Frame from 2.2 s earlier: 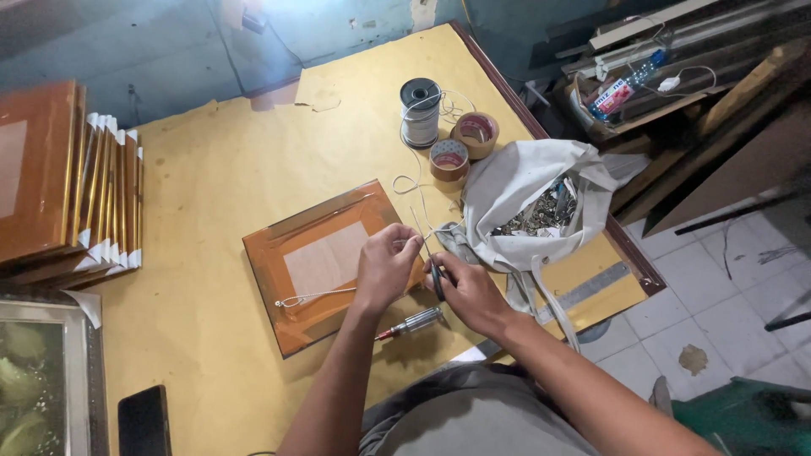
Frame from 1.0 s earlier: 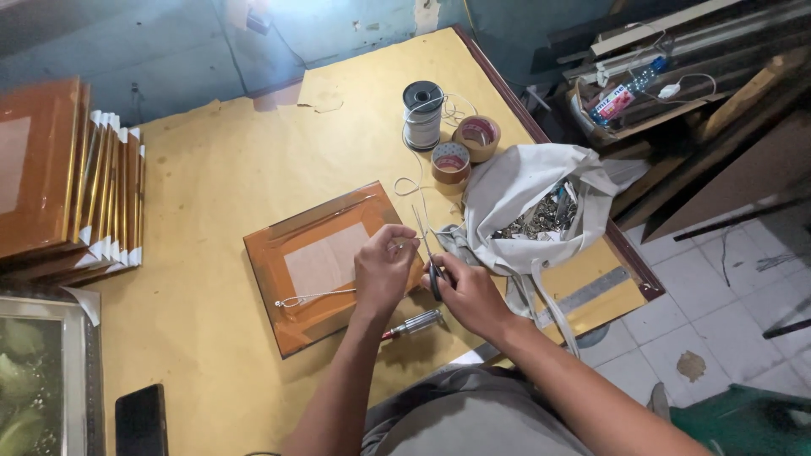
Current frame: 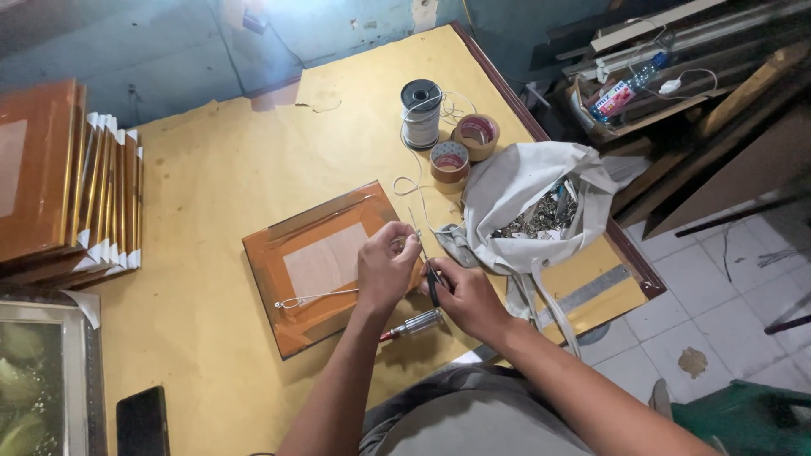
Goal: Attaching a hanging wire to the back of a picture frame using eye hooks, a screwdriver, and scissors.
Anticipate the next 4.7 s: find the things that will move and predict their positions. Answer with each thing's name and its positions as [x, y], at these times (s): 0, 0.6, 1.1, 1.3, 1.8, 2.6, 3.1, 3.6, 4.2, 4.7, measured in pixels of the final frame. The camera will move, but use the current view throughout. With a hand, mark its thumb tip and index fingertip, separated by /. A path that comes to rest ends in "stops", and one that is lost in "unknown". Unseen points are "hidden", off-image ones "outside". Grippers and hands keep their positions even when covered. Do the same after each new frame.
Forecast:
black-handled scissors: [427, 265] [432, 263] [430, 266] [428, 266] [430, 267] [421, 267] [458, 267] [461, 274] stops
left hand: [414, 240]/[420, 238] [419, 245]/[423, 243] [419, 250]/[421, 246] [419, 246]/[421, 244] [422, 248]/[423, 246] [406, 245]/[410, 245] [392, 258]/[390, 253] [398, 256]/[395, 254] stops
right hand: [423, 282]/[423, 273] [428, 282]/[425, 276] [424, 287]/[424, 280] [427, 289]/[427, 276] [423, 284]/[420, 276] [424, 294]/[419, 268] [466, 286]/[464, 277] [422, 257]/[416, 253] [412, 253]/[405, 248] [413, 253]/[404, 247]

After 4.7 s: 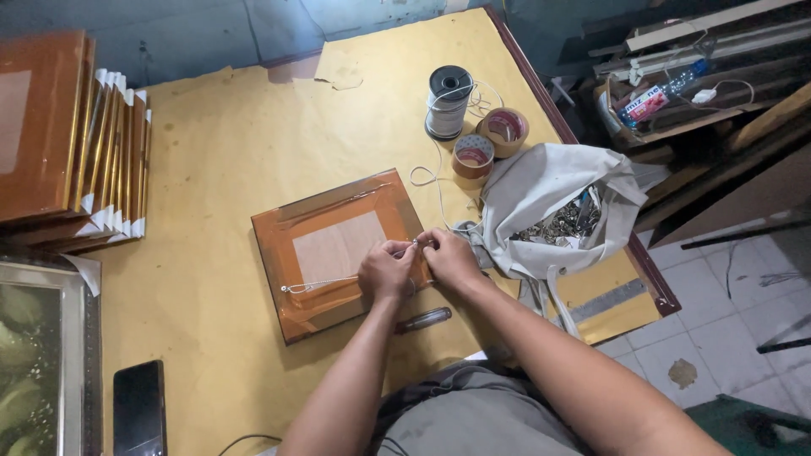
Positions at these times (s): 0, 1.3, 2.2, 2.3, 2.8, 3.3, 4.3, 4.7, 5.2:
left hand: [415, 248]/[410, 246] [413, 248]/[410, 245] [414, 247]/[410, 245] [413, 247]/[408, 243] [411, 249]/[409, 243] [416, 249]/[412, 242] [415, 254]/[410, 246] [399, 252]/[389, 234] [403, 263]/[399, 230]
right hand: [427, 248]/[419, 241] [425, 248]/[421, 247] [425, 248]/[420, 244] [425, 248]/[420, 244] [425, 249]/[420, 244] [426, 249]/[421, 245] [417, 243]/[419, 242] [434, 209]/[432, 209] [426, 198]/[429, 194]

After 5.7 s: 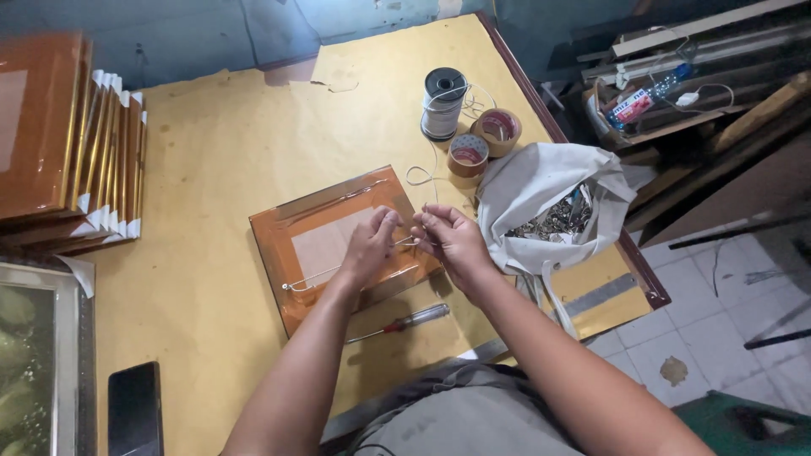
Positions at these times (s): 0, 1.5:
left hand: [391, 215]/[401, 224] [408, 236]/[411, 230]
right hand: [424, 216]/[426, 209] [407, 245]/[419, 233]

